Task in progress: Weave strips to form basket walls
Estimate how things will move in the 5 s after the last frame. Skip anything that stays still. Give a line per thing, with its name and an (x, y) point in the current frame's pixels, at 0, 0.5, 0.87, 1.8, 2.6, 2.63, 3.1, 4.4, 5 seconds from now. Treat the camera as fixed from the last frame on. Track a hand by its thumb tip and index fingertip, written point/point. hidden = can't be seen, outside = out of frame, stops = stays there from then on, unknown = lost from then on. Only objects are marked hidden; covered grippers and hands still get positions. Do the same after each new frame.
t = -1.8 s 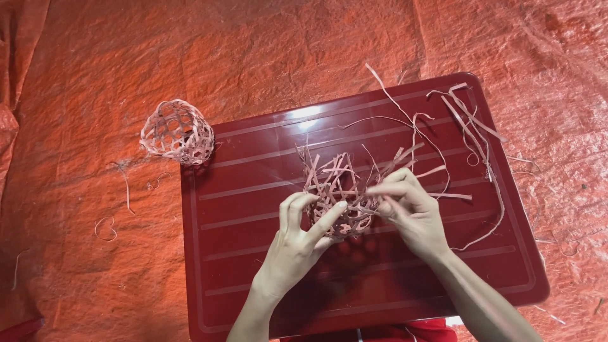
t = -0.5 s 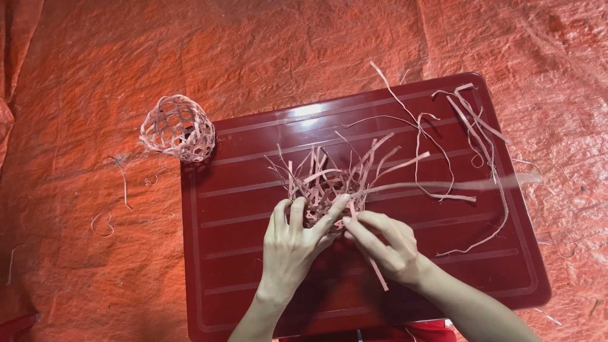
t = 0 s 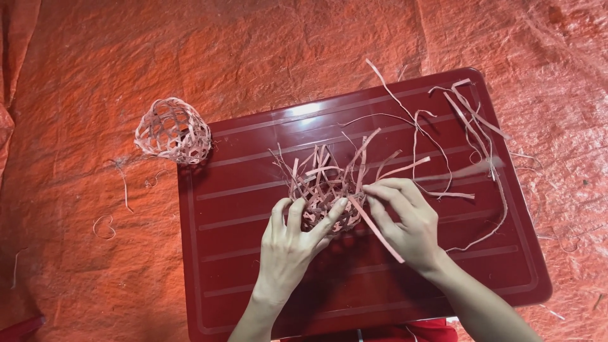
unfinished pink woven basket: (328, 201) (329, 200) (328, 200) (302, 208) (301, 210) (301, 210) (303, 209) (341, 204) (338, 213)
left hand: (328, 235)/(341, 202) (331, 221)/(344, 202) (325, 227)/(341, 203) (326, 231)/(322, 209) (324, 236)/(335, 233) (324, 236)/(335, 234) (334, 236)/(351, 223) (337, 253)/(306, 187) (324, 238)/(304, 198)
right hand: (368, 197)/(366, 186) (357, 203)/(359, 195) (360, 199)/(357, 195) (341, 227)/(335, 217) (341, 230)/(337, 221) (341, 229)/(337, 221) (342, 222)/(341, 219) (381, 195)/(383, 197) (381, 197)/(385, 199)

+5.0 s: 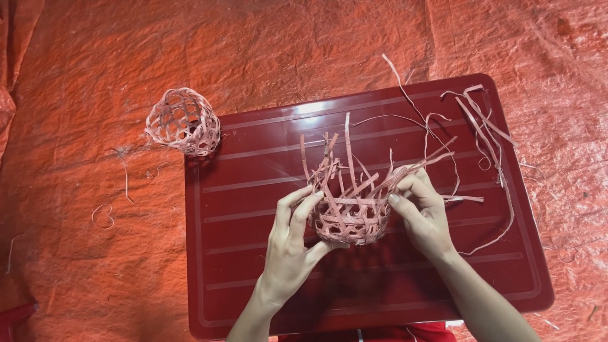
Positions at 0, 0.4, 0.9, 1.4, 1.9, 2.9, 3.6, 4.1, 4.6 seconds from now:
unfinished pink woven basket: (350, 211) (352, 209) (343, 208) (344, 206) (348, 202) (347, 203) (340, 206) (327, 208) (326, 213)
left hand: (335, 235)/(318, 193) (345, 243)/(318, 185) (370, 239)/(367, 231) (366, 233)/(355, 213) (356, 239)/(331, 201) (356, 238)/(334, 203) (360, 239)/(340, 203) (346, 226)/(338, 206) (337, 229)/(338, 223)
right hand: (393, 197)/(397, 199) (391, 195)/(394, 197) (372, 221)/(374, 217) (379, 229)/(369, 214) (392, 231)/(388, 221) (365, 218)/(365, 207) (368, 211)/(366, 212) (356, 223)/(352, 217) (350, 230)/(347, 229)

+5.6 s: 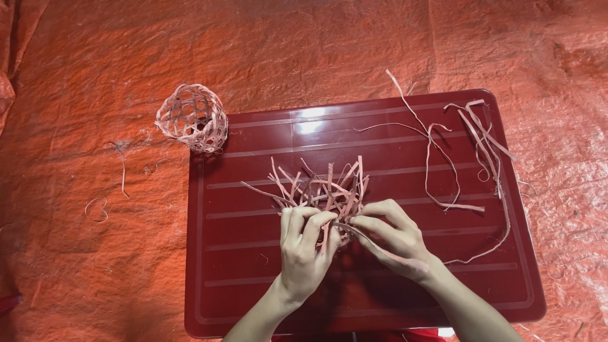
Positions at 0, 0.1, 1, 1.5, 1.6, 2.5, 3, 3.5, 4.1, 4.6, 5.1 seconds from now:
unfinished pink woven basket: (333, 214) (333, 214) (341, 216) (342, 214) (339, 211) (321, 219) (323, 218) (326, 213) (333, 207) (334, 185) (331, 178)
left hand: (332, 221)/(333, 215) (333, 221)/(333, 215) (352, 234)/(344, 221) (347, 227)/(349, 216) (346, 225)/(349, 211) (338, 223)/(332, 197) (335, 227)/(343, 224) (351, 234)/(362, 224) (341, 225)/(341, 219) (336, 213)/(344, 210) (338, 206)/(340, 202)
right hand: (358, 233)/(352, 220) (356, 233)/(353, 219) (362, 237)/(356, 219) (362, 233)/(354, 223) (361, 226)/(357, 213) (353, 229)/(351, 222) (355, 226)/(354, 219) (353, 232)/(358, 226) (351, 232)/(350, 227) (358, 213)/(356, 214) (362, 208)/(357, 205)

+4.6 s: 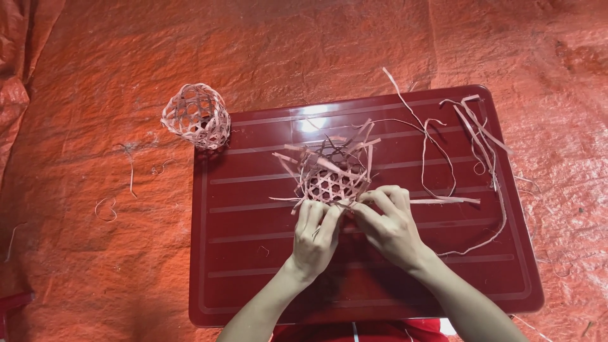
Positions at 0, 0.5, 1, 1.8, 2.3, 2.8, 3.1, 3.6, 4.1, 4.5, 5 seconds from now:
unfinished pink woven basket: (333, 181) (331, 174) (332, 180) (338, 197) (340, 201) (335, 204) (337, 202) (335, 199) (338, 200) (333, 198) (334, 193)
left hand: (336, 207)/(343, 204) (338, 201)/(339, 196) (346, 211)/(345, 205) (331, 208)/(331, 205) (340, 215)/(339, 211) (348, 227)/(341, 223) (356, 230)/(350, 227) (338, 211)/(331, 211) (338, 212)/(332, 211) (341, 214)/(340, 211) (344, 217)/(350, 213)
right hand: (357, 207)/(355, 208) (361, 203)/(356, 199) (361, 214)/(360, 211) (364, 203)/(361, 197) (365, 209)/(360, 202) (358, 222)/(349, 196) (360, 231)/(348, 213) (361, 214)/(359, 215) (366, 210)/(365, 202) (354, 210)/(351, 206) (356, 206)/(353, 205)

